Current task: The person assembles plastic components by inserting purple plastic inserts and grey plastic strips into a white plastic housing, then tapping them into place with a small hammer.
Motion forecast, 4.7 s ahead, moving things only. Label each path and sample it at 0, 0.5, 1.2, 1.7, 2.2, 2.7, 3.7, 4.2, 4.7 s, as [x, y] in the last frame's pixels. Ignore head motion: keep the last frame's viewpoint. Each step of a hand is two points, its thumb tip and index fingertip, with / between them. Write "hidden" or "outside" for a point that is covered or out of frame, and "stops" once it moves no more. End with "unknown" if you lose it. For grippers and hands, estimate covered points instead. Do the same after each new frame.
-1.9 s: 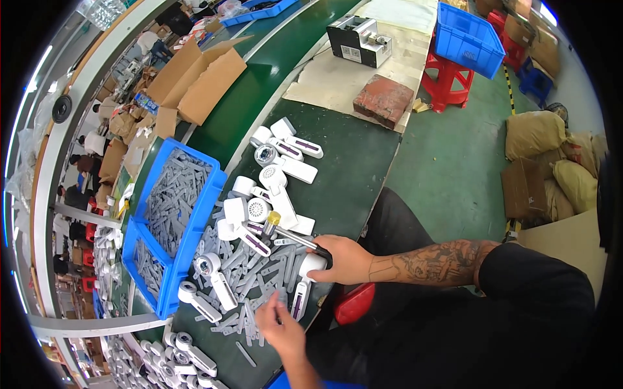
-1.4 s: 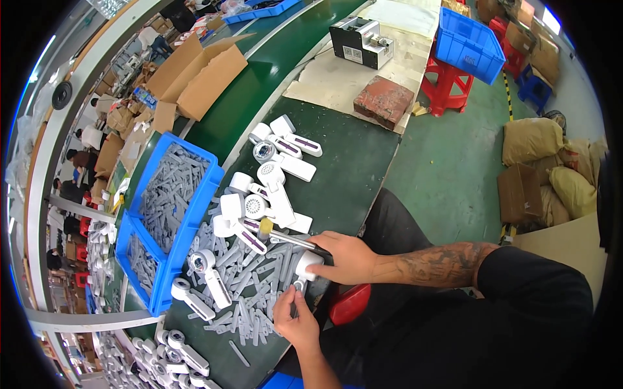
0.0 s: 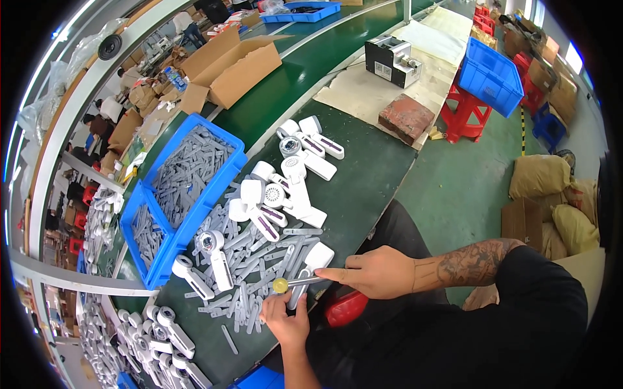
small yellow-headed hammer: [311, 280] [311, 300] [358, 216] [366, 235] [352, 239] [375, 231] [314, 232] stops
white plastic housing: [309, 272] [310, 270] [172, 335] [151, 363] hidden hidden hidden hidden hidden
white plastic housing: [217, 259] [217, 259] [217, 259] [217, 259] [217, 259] [212, 252] [321, 267] stops
grey plastic strip: hidden hidden hidden hidden hidden hidden hidden [265, 242] [288, 273]
left hand: [304, 297]/[291, 298] [305, 299]/[265, 287] [180, 360]/[186, 355] [161, 377]/[163, 373] [188, 323]/[186, 321] [219, 268]/[207, 267] [292, 254]/[284, 248] [259, 251]/[258, 250] [285, 277]/[282, 271]
right hand: [353, 283]/[320, 274] [346, 296]/[313, 293] [376, 233]/[361, 215] [385, 252]/[374, 236] [369, 261]/[363, 245] [388, 252]/[384, 238] [323, 261]/[327, 243] stops

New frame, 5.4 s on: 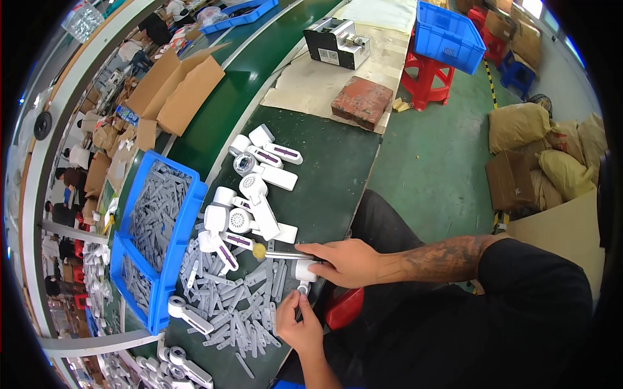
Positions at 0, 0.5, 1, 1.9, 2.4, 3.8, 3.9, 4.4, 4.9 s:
small yellow-headed hammer: [292, 256] [319, 274] [310, 300] [295, 311] [334, 247] [290, 243] [292, 249] [286, 253] [291, 261]
white plastic housing: [304, 285] [302, 284] [302, 285] [296, 289] [188, 364] hidden hidden hidden hidden
white plastic housing: [190, 315] [190, 315] [190, 315] [190, 315] [190, 315] [304, 280] stops
grey plastic strip: hidden hidden hidden hidden hidden hidden [271, 261] [293, 293] [292, 298]
left hand: [301, 297]/[297, 294] [302, 294]/[289, 295] [303, 311]/[288, 309] [301, 316]/[282, 311] [193, 388]/[198, 371] [269, 273]/[264, 274] [271, 258]/[266, 258] [289, 297]/[285, 288] [298, 290]/[290, 284]
right hand: [316, 273]/[304, 252] [356, 278]/[330, 267] [349, 294]/[316, 288] [332, 304]/[302, 295] [358, 252]/[340, 240] [306, 271]/[304, 247] [306, 273]/[304, 249] [302, 274]/[298, 252] [317, 271]/[303, 253]

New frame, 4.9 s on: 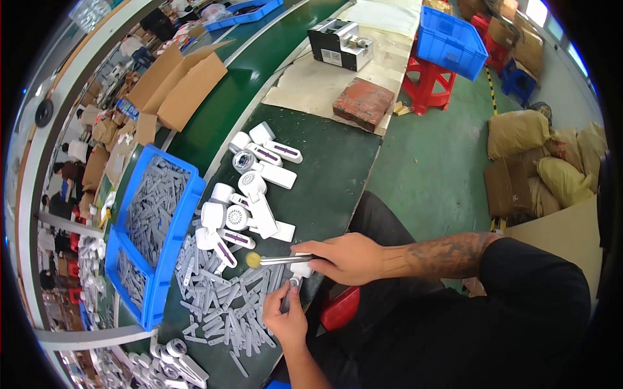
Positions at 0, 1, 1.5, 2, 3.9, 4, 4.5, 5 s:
small yellow-headed hammer: [288, 260] [310, 288] [297, 309] [293, 312] [350, 242] [363, 230] [308, 267] [290, 253]
white plastic housing: [297, 279] [300, 273] [303, 269] [303, 268] hidden hidden hidden hidden
white plastic housing: [216, 235] [216, 235] [216, 235] [216, 235] [214, 232] [207, 234] [315, 304] [316, 286]
left hand: [294, 289]/[286, 283] [297, 305]/[283, 308] [298, 304]/[265, 301] [300, 304]/[262, 299] [226, 241]/[209, 239] [216, 247]/[204, 244] [303, 311]/[309, 294] [324, 300]/[311, 292]
right hand: [315, 270]/[301, 251] [345, 286]/[314, 280] [329, 303]/[300, 298] [326, 303]/[294, 302] [365, 256]/[362, 245] [374, 249]/[370, 239] [327, 288]/[302, 260] [314, 277]/[303, 252]

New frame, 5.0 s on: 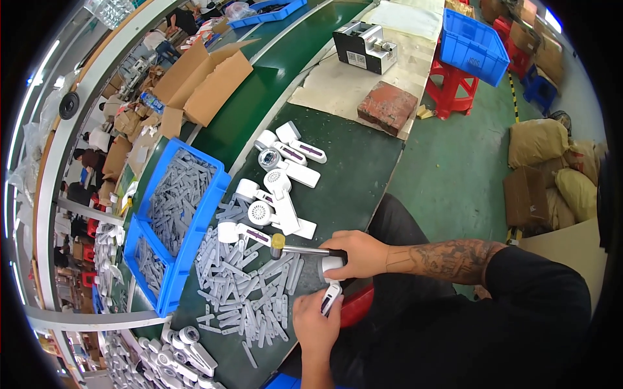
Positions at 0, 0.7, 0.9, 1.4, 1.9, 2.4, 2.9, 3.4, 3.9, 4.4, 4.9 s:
small yellow-headed hammer: [309, 251] [306, 249] [304, 243] [304, 242] [302, 244] [300, 244] [301, 245] [326, 264] [330, 267] [322, 287] [310, 294]
white plastic housing: [332, 284] [323, 280] [318, 274] [315, 278] [315, 279] [317, 275] stops
grey plastic strip: hidden hidden hidden hidden [256, 270] [289, 277] [307, 293] [305, 291] [308, 290] stops
left hand: [339, 299]/[327, 290] [327, 291]/[317, 282] [323, 287]/[313, 278] [267, 283]/[264, 279] [258, 273]/[256, 272] [287, 284]/[284, 277] [309, 289]/[308, 284] [311, 287]/[304, 284] [312, 286]/[301, 283] [310, 302]/[296, 300] [311, 302]/[289, 296]
right hand: [330, 276]/[322, 251] [324, 271]/[321, 247] [320, 266]/[318, 243] [319, 265]/[318, 241] [318, 266]/[317, 243] [317, 267]/[316, 243] [316, 268]/[315, 243] [355, 268]/[333, 254] [369, 272]/[341, 262] [359, 284]/[328, 278] [349, 291]/[317, 287]

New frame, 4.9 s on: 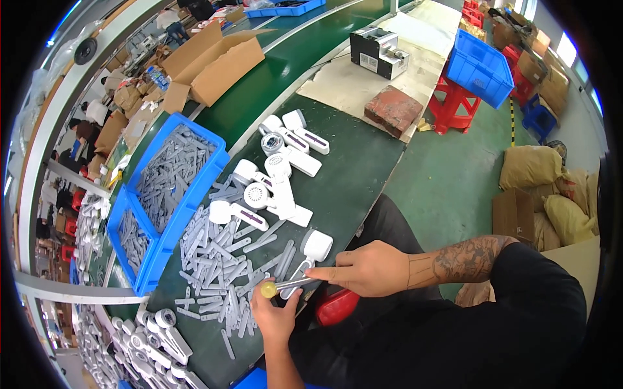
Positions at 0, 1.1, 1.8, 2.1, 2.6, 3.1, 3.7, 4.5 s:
small yellow-headed hammer: [302, 282] [361, 222] [359, 227] [371, 219] [377, 231] [340, 235] [330, 219] [306, 231]
white plastic housing: [308, 262] [136, 366] hidden hidden hidden hidden hidden hidden
white plastic housing: [237, 213] [237, 213] [237, 213] [237, 213] [232, 212] [301, 291] [318, 271] [306, 268]
left hand: [297, 293]/[276, 284] [143, 385]/[147, 372] [296, 318]/[265, 298] [254, 299]/[226, 285] [250, 217]/[216, 211] [266, 309]/[272, 292] [319, 285]/[307, 280] [302, 284]/[290, 276]
right hand: [341, 282]/[310, 275] [381, 232]/[368, 217] [373, 243]/[368, 229] [383, 236]/[379, 224] [389, 246]/[386, 236] [350, 270]/[333, 244] [331, 262]/[331, 239] [319, 266]/[318, 241]

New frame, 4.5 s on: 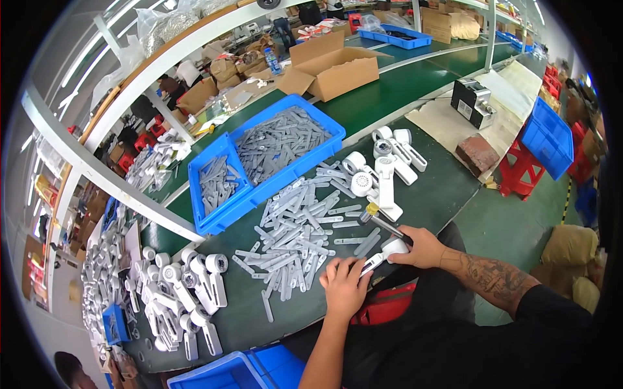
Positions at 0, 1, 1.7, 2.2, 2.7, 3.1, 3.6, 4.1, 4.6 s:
small yellow-headed hammer: [389, 228] [379, 237] [369, 238] [386, 247] [385, 256] [380, 257] [359, 275] [407, 180] [415, 178]
white plastic housing: [382, 257] [372, 262] [372, 258] [367, 261] [368, 260] [366, 262] [368, 264] [369, 261] [246, 275]
grey plastic strip: hidden [241, 273] [354, 272] [348, 275] [348, 272] [347, 277] [352, 273] [353, 270] hidden
left hand: [369, 273]/[363, 262] [233, 273]/[231, 277] [356, 270]/[355, 263] [355, 270]/[351, 267] [355, 269]/[348, 262] [346, 286]/[337, 280] [348, 286]/[333, 277] [354, 282]/[342, 261] [243, 299]/[235, 291]
right hand: [391, 260]/[395, 240] [382, 264]/[385, 242] [377, 266]/[378, 244] [405, 261]/[393, 240] [410, 270]/[393, 251] [403, 272]/[388, 249] [392, 286]/[369, 267] [415, 194]/[417, 189] [429, 187]/[431, 184]

